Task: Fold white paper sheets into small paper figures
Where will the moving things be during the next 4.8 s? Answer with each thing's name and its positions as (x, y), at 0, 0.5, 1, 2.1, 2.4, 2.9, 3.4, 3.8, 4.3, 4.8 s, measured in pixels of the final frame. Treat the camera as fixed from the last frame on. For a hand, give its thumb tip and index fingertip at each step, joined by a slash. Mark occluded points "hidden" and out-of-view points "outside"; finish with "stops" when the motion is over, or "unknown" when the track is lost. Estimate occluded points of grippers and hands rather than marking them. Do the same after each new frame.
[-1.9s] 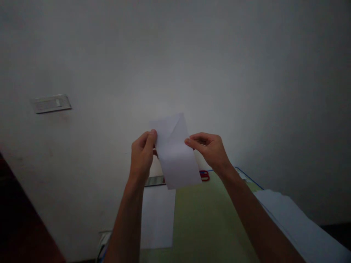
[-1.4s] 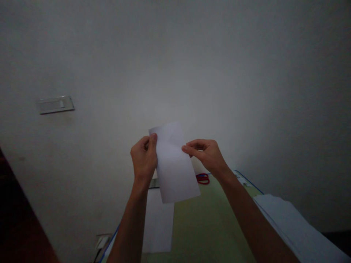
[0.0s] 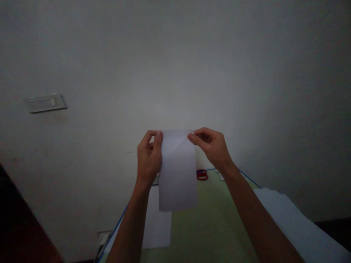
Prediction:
small white paper sheet: (178, 169) (181, 159) (173, 152) (181, 141) (179, 142) (179, 140) (182, 138) (186, 131) (187, 129) (181, 133)
left hand: (164, 134)/(164, 141) (169, 136)/(165, 150) (159, 133)/(158, 145) (170, 141)/(165, 151) (177, 143)/(172, 154) (173, 141)/(166, 155) (172, 141)/(169, 149) (172, 140)/(170, 149) (170, 138)/(168, 145) (164, 134)/(165, 140)
right hand: (189, 136)/(191, 139) (193, 131)/(197, 133) (182, 148)/(184, 152) (189, 140)/(193, 143) (189, 142)/(192, 145) (189, 140)/(193, 145) (190, 137)/(194, 142) (194, 133)/(198, 138) (197, 131)/(201, 138) (190, 134)/(194, 141)

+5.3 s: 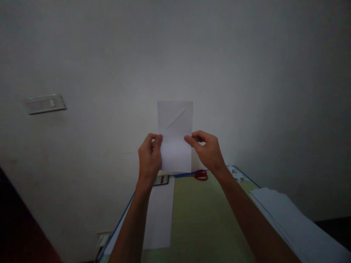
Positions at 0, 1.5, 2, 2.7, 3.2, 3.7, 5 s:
small white paper sheet: (175, 137) (170, 145) (168, 154) (178, 162) (180, 172) (175, 168) (174, 153)
left hand: (162, 136)/(162, 144) (144, 131)/(154, 144) (151, 134)/(152, 143) (155, 133)/(158, 149) (159, 138)/(160, 141) (158, 136)/(159, 137) (167, 142)/(165, 144)
right hand: (185, 137)/(188, 143) (179, 145)/(183, 149) (176, 151)/(179, 152) (182, 139)/(183, 138) (180, 145)/(180, 144) (179, 147)/(178, 145) (189, 146)/(182, 140)

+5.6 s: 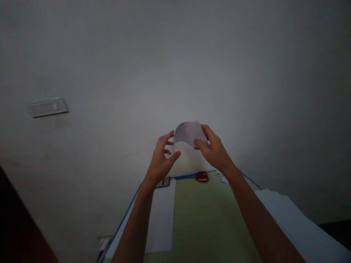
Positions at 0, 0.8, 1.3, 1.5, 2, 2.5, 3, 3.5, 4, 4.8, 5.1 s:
small white paper sheet: (188, 134) (182, 131) (178, 138) (174, 134) (178, 134) (181, 146) (180, 146) (180, 148) (190, 147) (186, 151) (185, 149)
left hand: (182, 153)/(176, 133) (174, 141)/(178, 135) (186, 146)/(168, 126) (178, 139)/(169, 125) (170, 136)/(173, 123) (178, 141)/(173, 137) (179, 140)/(170, 138) (179, 139)/(171, 139) (162, 138)/(165, 138) (175, 144)/(173, 142) (173, 143)/(171, 141)
right hand: (196, 140)/(193, 129) (192, 138)/(187, 131) (187, 148)/(181, 128) (190, 145)/(180, 130) (178, 151)/(180, 131) (186, 141)/(186, 145) (191, 135)/(187, 136) (192, 135)/(188, 137) (201, 133)/(197, 135) (196, 137)/(192, 139) (195, 138)/(191, 140)

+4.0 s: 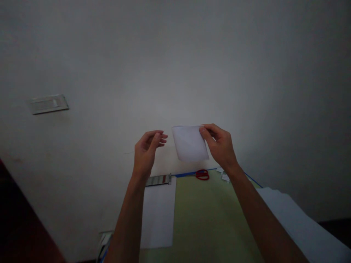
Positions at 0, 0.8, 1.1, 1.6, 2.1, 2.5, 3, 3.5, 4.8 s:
small white paper sheet: (190, 143) (185, 147) (184, 145) (186, 146) (187, 146) (185, 156) (184, 154) (181, 157) (191, 158)
left hand: (161, 134)/(164, 134) (174, 140)/(172, 138) (171, 139)/(170, 137) (173, 139)/(172, 137) (172, 137)/(172, 138) (179, 141)/(181, 142) (179, 143)/(182, 144) (175, 143)/(175, 146) (188, 146)/(191, 147)
right hand: (201, 129)/(197, 131) (195, 133)/(192, 135) (194, 134)/(190, 136) (194, 132)/(191, 132) (195, 131)/(191, 131) (184, 142)/(183, 144) (187, 143)/(184, 141) (192, 144)/(189, 140) (188, 138)/(185, 142)

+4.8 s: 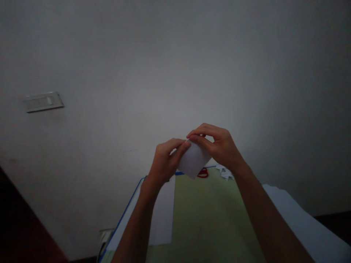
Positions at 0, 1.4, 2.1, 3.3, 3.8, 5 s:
small white paper sheet: (193, 158) (202, 152) (196, 151) stops
left hand: (190, 145)/(193, 147) (188, 151)/(188, 159) (182, 141)/(181, 154) unknown
right hand: (190, 137)/(187, 141) (205, 129)/(202, 131) (200, 130)/(200, 131) (201, 139)/(200, 134) stops

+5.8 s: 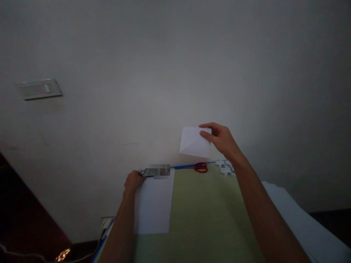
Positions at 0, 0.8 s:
left hand: (145, 177)/(142, 176) (146, 164)/(144, 166)

